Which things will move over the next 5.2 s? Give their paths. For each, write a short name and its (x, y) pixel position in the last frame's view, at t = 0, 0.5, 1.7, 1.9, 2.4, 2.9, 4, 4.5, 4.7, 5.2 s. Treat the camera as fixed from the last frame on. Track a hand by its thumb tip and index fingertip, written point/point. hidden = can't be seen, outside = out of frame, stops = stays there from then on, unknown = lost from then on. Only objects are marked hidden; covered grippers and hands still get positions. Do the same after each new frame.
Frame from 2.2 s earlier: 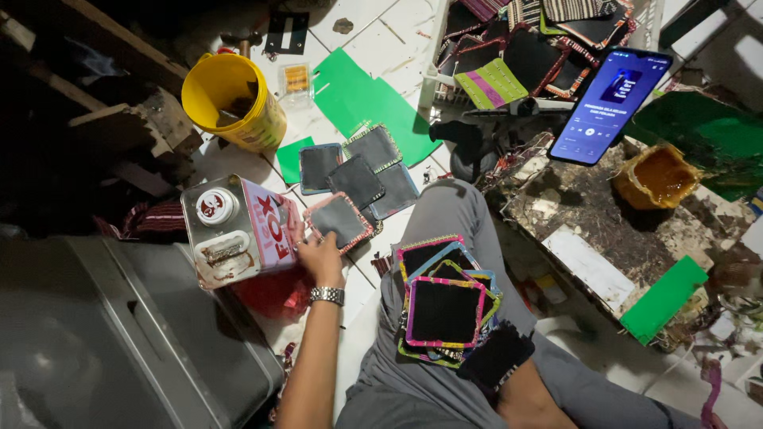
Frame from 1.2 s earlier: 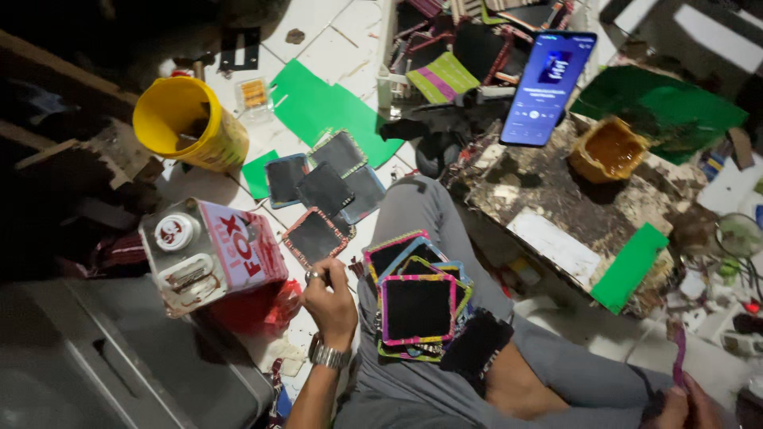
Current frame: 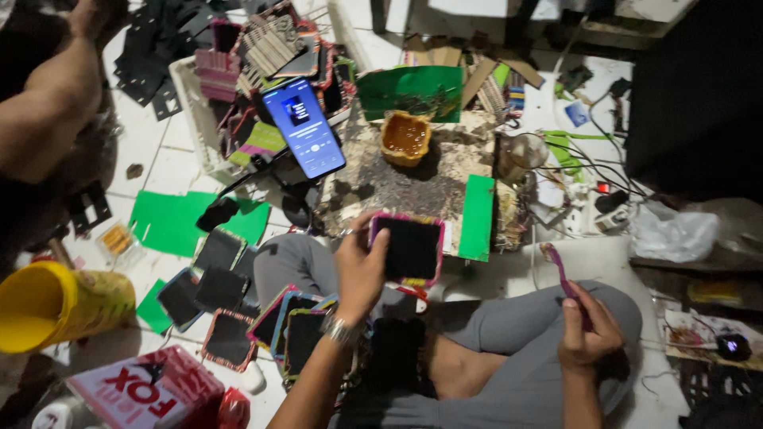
black square panel with pink fabric edging: (407, 249) (459, 212) (462, 214) (464, 213) (463, 211) (462, 210) (464, 217) stops
pink toothbrush: (564, 282) (563, 281) (547, 246) (479, 175) (423, 140) (448, 154) (522, 233) (519, 219) (519, 243) (521, 209)
left hand: (384, 232)/(380, 215) (450, 217)/(464, 197) (478, 228)/(485, 196) (476, 226)/(481, 206) (469, 234)/(459, 223) (469, 229)/(465, 210) (471, 222)/(477, 204) stops
right hand: (572, 301)/(571, 286) (571, 299)/(571, 283) (562, 265)/(556, 250) (494, 191)/(490, 179) (435, 150)/(430, 146) (468, 171)/(457, 164) (538, 247)/(531, 232) (532, 233)/(526, 220) (531, 259)/(523, 246) (533, 222)/(526, 210)

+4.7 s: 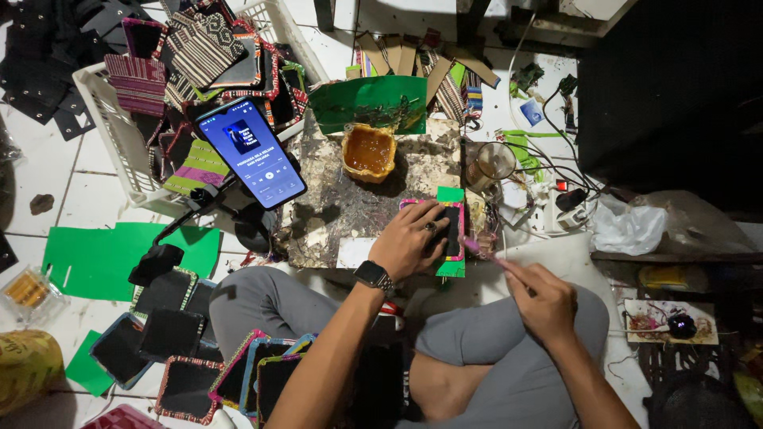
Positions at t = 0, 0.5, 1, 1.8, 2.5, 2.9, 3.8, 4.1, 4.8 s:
pink toothbrush: (495, 259) (493, 223) (477, 216) (492, 225) (493, 222) (501, 265) (495, 277) (493, 246) (484, 286)
right hand: (507, 274)/(499, 262) (506, 235)/(499, 224) (492, 231)/(485, 221) (511, 240)/(503, 231) (508, 237)/(499, 227) (518, 276)/(508, 266) (512, 291)/(503, 281) (507, 263)/(501, 250) (503, 302)/(493, 291)

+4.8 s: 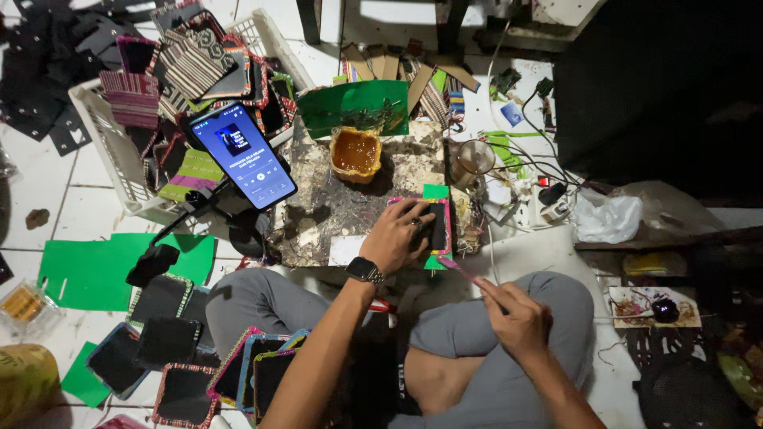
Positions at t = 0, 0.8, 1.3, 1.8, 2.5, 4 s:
black square panel with pink fabric edging: (423, 226) (408, 243) (407, 240) (424, 224) (424, 225) (418, 219)
pink toothbrush: (470, 276) (509, 267) (507, 266) (503, 265) (486, 244) (403, 178)
left hand: (426, 237)/(433, 217) (405, 241)/(393, 242) (410, 258)/(417, 244) (437, 238)/(436, 217) (440, 235)/(442, 216) (434, 241)/(427, 231)
right hand: (489, 291)/(478, 280) (521, 286)/(516, 273) (520, 285)/(513, 270) (518, 285)/(509, 271) (493, 258)/(490, 245) (425, 194)/(415, 188)

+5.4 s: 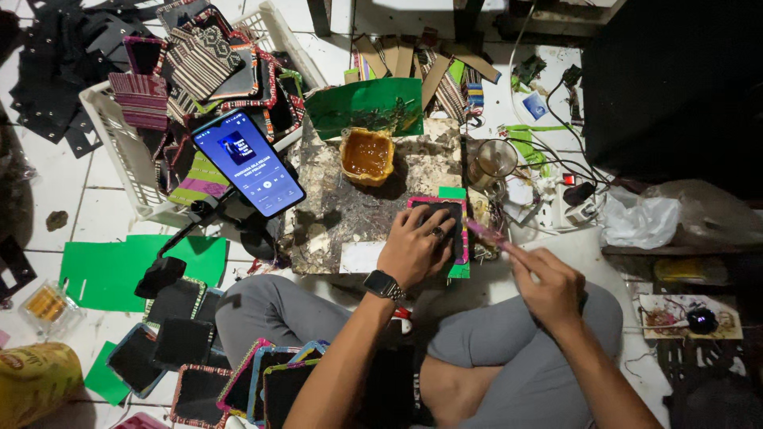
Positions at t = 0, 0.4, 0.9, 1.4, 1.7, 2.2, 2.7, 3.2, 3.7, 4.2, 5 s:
black square panel with pink fabric edging: (439, 230) (441, 230) (440, 230) (439, 230) (439, 230) (439, 230) (439, 230) (440, 230) (424, 227) (417, 234) (436, 228)
pink toothbrush: (497, 243) (500, 253) (505, 281) (498, 283) (496, 274) (490, 219) (502, 279) (482, 282) (559, 269) (556, 273) (554, 274)
left hand: (450, 242)/(456, 222) (448, 243)/(456, 223) (445, 248)/(455, 222) (448, 243)/(455, 221) (447, 243)/(455, 221) (446, 244)/(457, 222) (447, 245)/(455, 221) (439, 252)/(454, 220) (428, 240)/(434, 216) (431, 258)/(437, 240) (451, 243)/(452, 215)
right hand: (512, 257)/(503, 246) (515, 268)/(508, 255) (520, 294)/(511, 281) (521, 299)/(508, 287) (519, 293)/(508, 280) (504, 232)/(496, 221) (522, 292)/(510, 281) (509, 297)/(494, 286) (569, 295)/(566, 279) stops

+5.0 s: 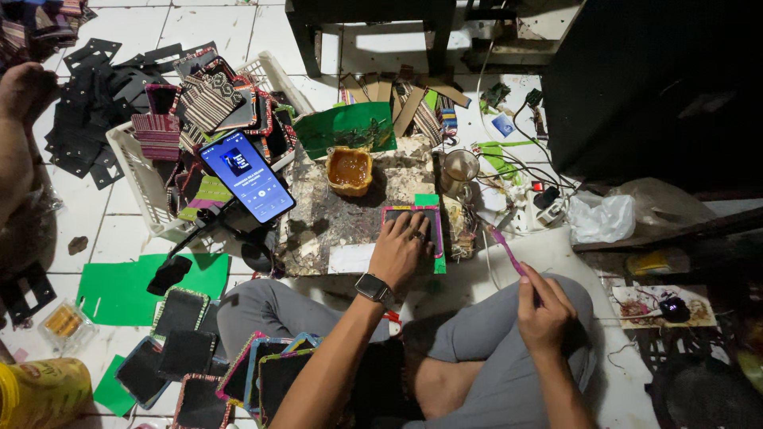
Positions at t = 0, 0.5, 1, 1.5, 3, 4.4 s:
pink toothbrush: (514, 260) (376, 183) (376, 171) (431, 191) (469, 243) (464, 221)
left hand: (428, 243)/(427, 219) (423, 247)/(424, 239) (424, 240)/(421, 243) (432, 241)/(428, 218) stops
right hand: (527, 277)/(521, 265) (394, 196)/(387, 188) (393, 180)/(390, 177) (451, 211)/(439, 200) (486, 255)/(474, 244) (481, 234)/(473, 225)

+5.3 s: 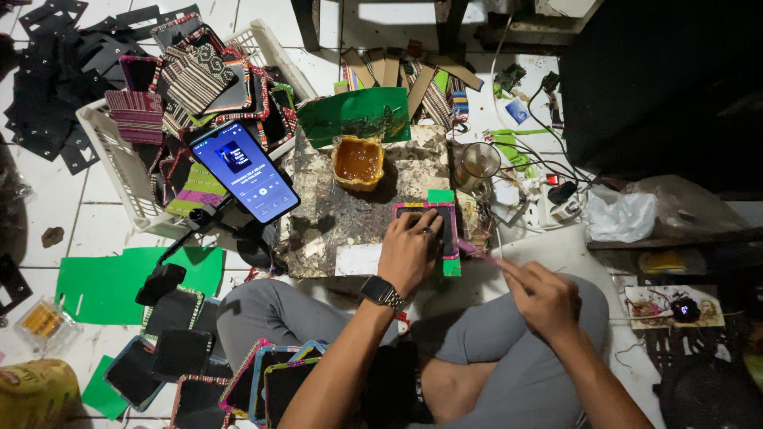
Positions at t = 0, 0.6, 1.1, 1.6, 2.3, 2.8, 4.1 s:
black square panel with pink fabric edging: (427, 231) (427, 230) (427, 231) (428, 230) (410, 245) (418, 243) (422, 230)
pink toothbrush: (490, 260) (490, 275) (479, 225) (488, 279) (521, 274) (523, 273) (396, 184)
left hand: (438, 245)/(442, 220) (429, 261)/(440, 217) (430, 264)/(441, 218) (429, 246)/(440, 218) (413, 268)/(417, 250) (423, 253)/(422, 240) (435, 238)/(438, 226)
right hand: (505, 272)/(495, 263) (512, 290)/(499, 279) (497, 243)/(490, 231) (509, 296)/(498, 284) (537, 293)/(528, 279) (540, 292)/(531, 279) (415, 197)/(407, 188)

